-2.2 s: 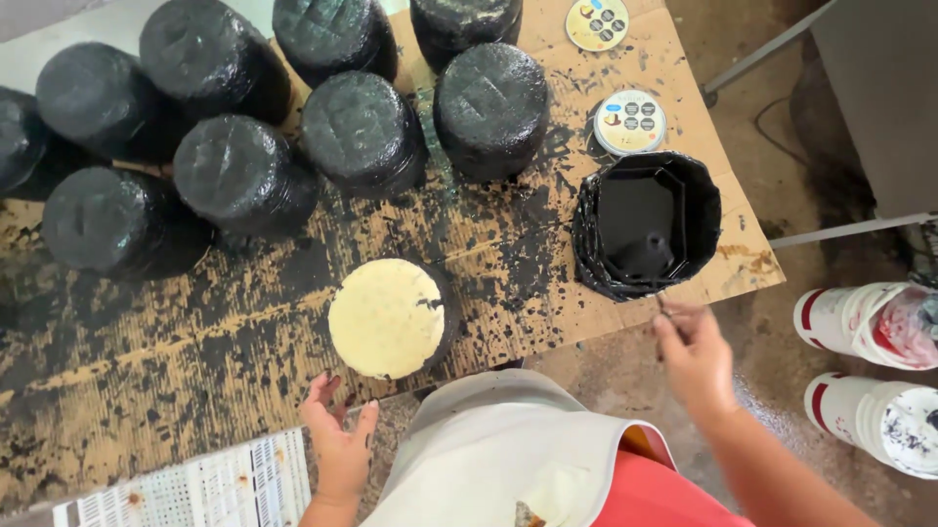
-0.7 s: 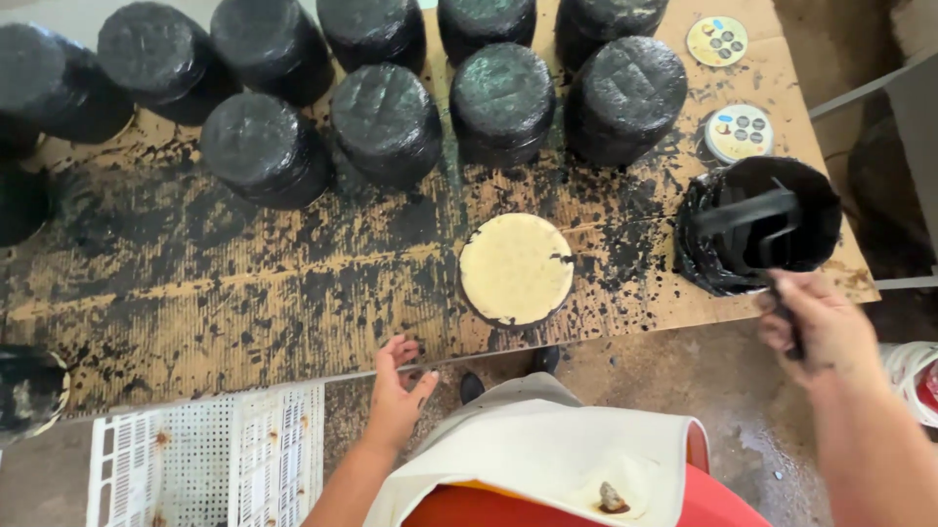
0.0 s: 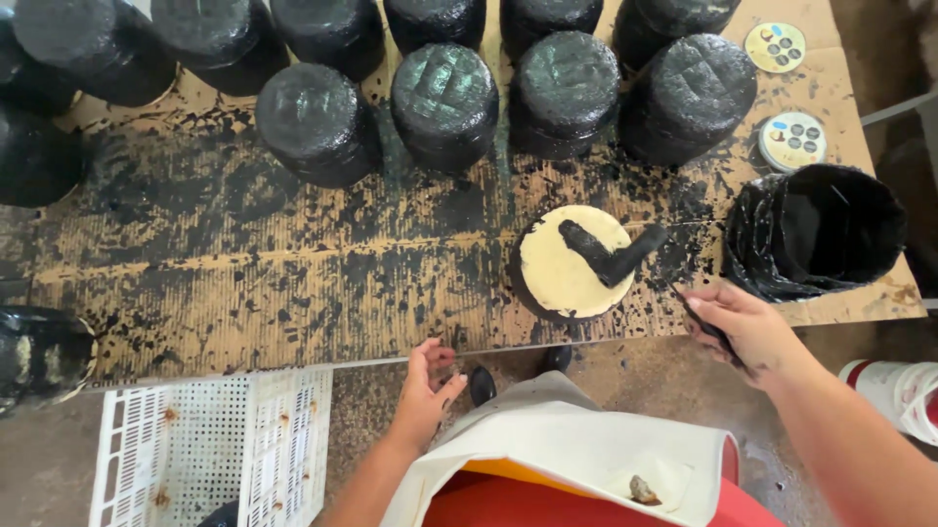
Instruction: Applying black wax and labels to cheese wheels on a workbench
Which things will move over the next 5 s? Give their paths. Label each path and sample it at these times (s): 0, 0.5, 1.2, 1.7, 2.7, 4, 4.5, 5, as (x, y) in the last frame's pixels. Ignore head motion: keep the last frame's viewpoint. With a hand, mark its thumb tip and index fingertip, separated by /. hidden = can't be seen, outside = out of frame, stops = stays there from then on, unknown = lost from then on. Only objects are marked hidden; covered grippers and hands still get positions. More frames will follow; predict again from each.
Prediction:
small black paint roller: (649, 266) (626, 282) (552, 252) (550, 281) (593, 297) (573, 260) (584, 227) (532, 254)
left hand: (462, 373)/(441, 341) (449, 381)/(431, 348) (440, 394)/(416, 357) (433, 401)/(409, 363) (462, 395)/(446, 362) (517, 392)/(485, 362) (507, 395)/(480, 369) (495, 392)/(469, 370)
right hand: (687, 299)/(680, 297) (661, 311)/(658, 318) (574, 310)/(575, 297) (567, 336)/(571, 324) (642, 321)/(631, 310) (629, 283)/(623, 276) (632, 234)/(626, 231) (581, 238)/(573, 234)

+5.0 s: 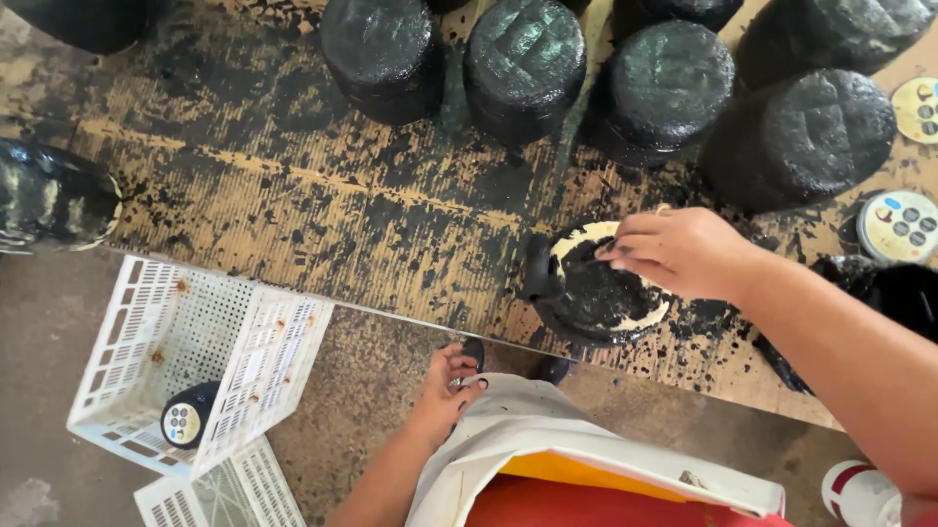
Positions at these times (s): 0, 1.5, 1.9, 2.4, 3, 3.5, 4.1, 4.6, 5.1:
small black paint roller: (564, 263) (702, 315) (681, 319) (654, 351) (666, 328) (663, 319) (869, 335) (907, 326) (889, 346)
left hand: (481, 381)/(463, 350) (475, 360)/(461, 328) (486, 361)/(474, 325) (480, 361)/(470, 322) (449, 359)/(444, 321) (436, 359)/(430, 320) (460, 353)/(452, 318) (484, 359)/(475, 323) (502, 364)/(493, 325)
right hand: (623, 265)/(616, 256) (751, 343)/(741, 334) (710, 370)/(709, 366) (673, 403)/(677, 420) (692, 379)/(702, 375) (707, 360)/(721, 361) (892, 365)/(882, 363) (913, 365)/(908, 367) (900, 383)/(894, 385)

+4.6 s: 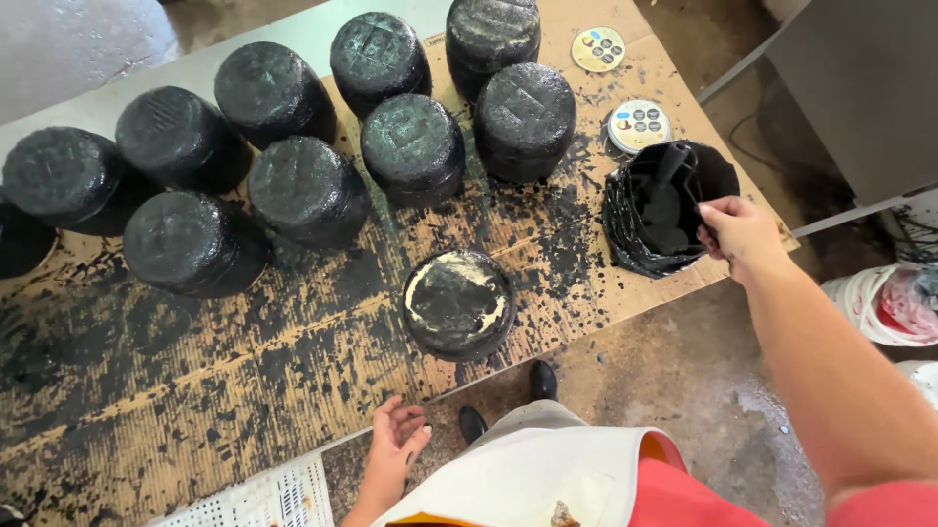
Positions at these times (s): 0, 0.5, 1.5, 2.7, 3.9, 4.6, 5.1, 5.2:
small black paint roller: (679, 187) (677, 208) (518, 243) (413, 275) (533, 320) (503, 325) (526, 323) (526, 297)
left hand: (424, 425)/(404, 400) (439, 418)/(417, 391) (419, 441)/(396, 416) (423, 447)/(398, 425) (405, 450)/(390, 419) (386, 459)/(368, 428) stops
right hand: (703, 210)/(701, 213) (703, 228)/(702, 231) (553, 248)/(546, 252) (447, 244)/(450, 251) (561, 365)/(560, 368) (534, 354)/(535, 354) (565, 344)/(564, 348) (560, 327)/(561, 327)

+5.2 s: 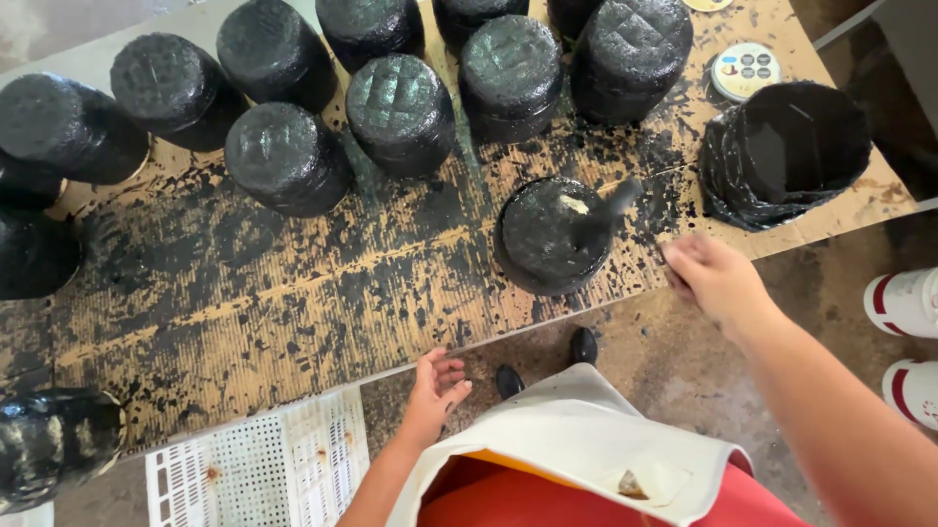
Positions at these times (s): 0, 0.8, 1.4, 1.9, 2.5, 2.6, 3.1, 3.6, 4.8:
small black paint roller: (629, 224) (640, 209) (624, 271) (645, 260) (575, 189) (542, 176) (612, 191) (644, 216) (616, 280)
left hand: (465, 380)/(446, 351) (475, 378)/(454, 350) (476, 375)/(458, 344) (477, 356)/(457, 326) (487, 298)/(481, 294) (487, 299)/(484, 300) (491, 297)/(491, 303) (494, 290)/(495, 294) (455, 344)/(461, 328)
right hand: (665, 254)/(663, 257) (676, 235)/(667, 242) (649, 311)/(645, 311) (676, 307)/(671, 306) (617, 182)/(607, 193) (585, 164)/(582, 176) (656, 187)/(655, 196) (692, 215)/(684, 218) (646, 326)/(644, 322)

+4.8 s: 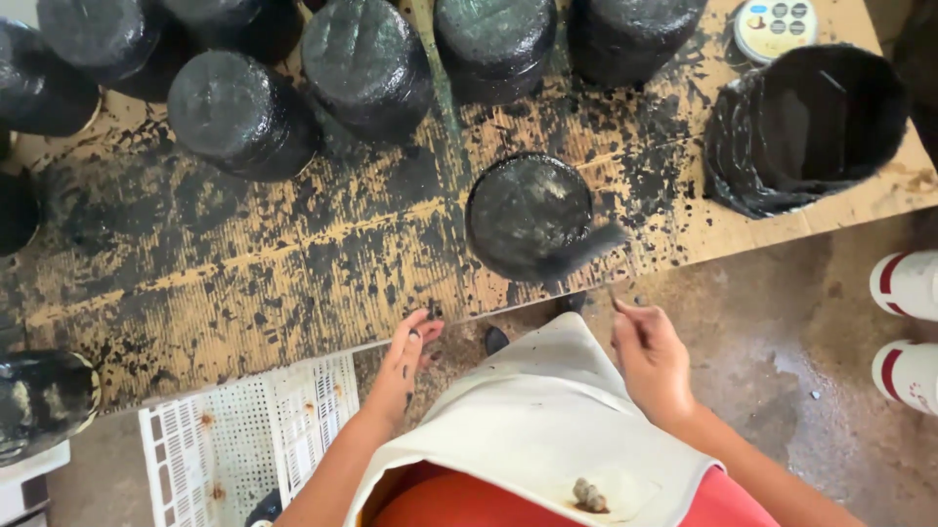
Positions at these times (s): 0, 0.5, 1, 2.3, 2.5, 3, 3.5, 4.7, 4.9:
small black paint roller: (594, 268) (898, 214) (787, 190) (795, 196) stops
round printed cheese label: (777, 25) (777, 25) (777, 25) (777, 25) (777, 25) (777, 25) (777, 25) outside outside
left hand: (414, 333)/(426, 313) (434, 308)/(436, 282) (471, 245)/(447, 222) (442, 351)/(416, 333) (441, 342)/(425, 330) (461, 361)/(426, 351) (452, 363)/(417, 354) (467, 336)/(443, 327) (485, 325)/(453, 307)
right hand: (620, 321)/(618, 316) (866, 280)/(874, 277) (779, 241)/(785, 234) outside outside outside outside outside outside

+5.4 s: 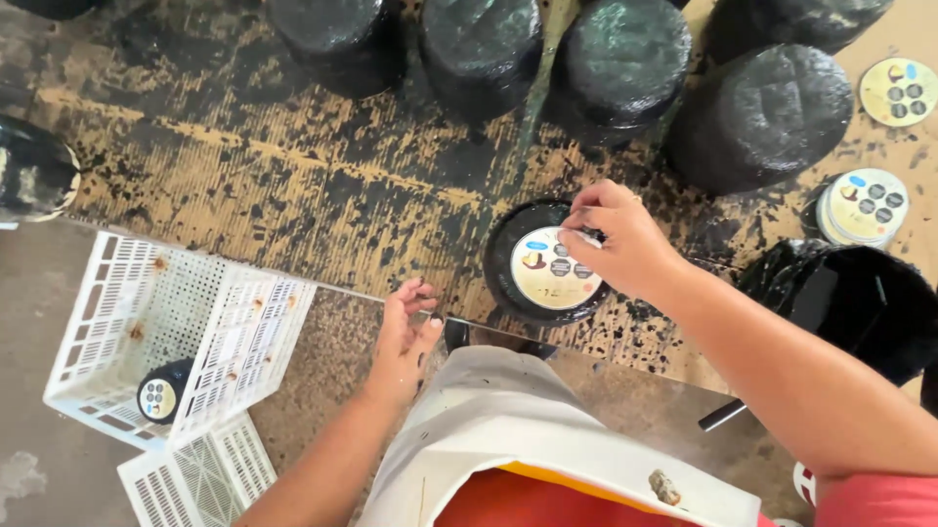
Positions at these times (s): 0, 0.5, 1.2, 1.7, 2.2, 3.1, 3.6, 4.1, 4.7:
cheese wheel with black wax coating: (548, 263) (551, 260) (553, 261) (554, 257) (558, 272) (157, 321) (164, 324) (184, 332) (140, 335)
round printed cheese label: (555, 268) (552, 260) (559, 260) (552, 256) (564, 273) (171, 329) (172, 327) (193, 334) (140, 337)
left hand: (435, 319)/(416, 284) (523, 316)/(514, 259) (538, 285)/(548, 226) (503, 249)/(513, 208) (465, 217)/(493, 240) (44, 335)/(109, 321) (115, 324)/(149, 324) (148, 320)/(180, 334) (140, 336)/(139, 331)
right hand: (568, 237)/(571, 227) (594, 271)/(609, 250) (605, 265)/(618, 248) (631, 276)/(641, 252) (630, 250)/(605, 277) (213, 267)/(228, 275) (203, 285)/(203, 295) (224, 299)/(228, 305) (196, 331)/(206, 323)

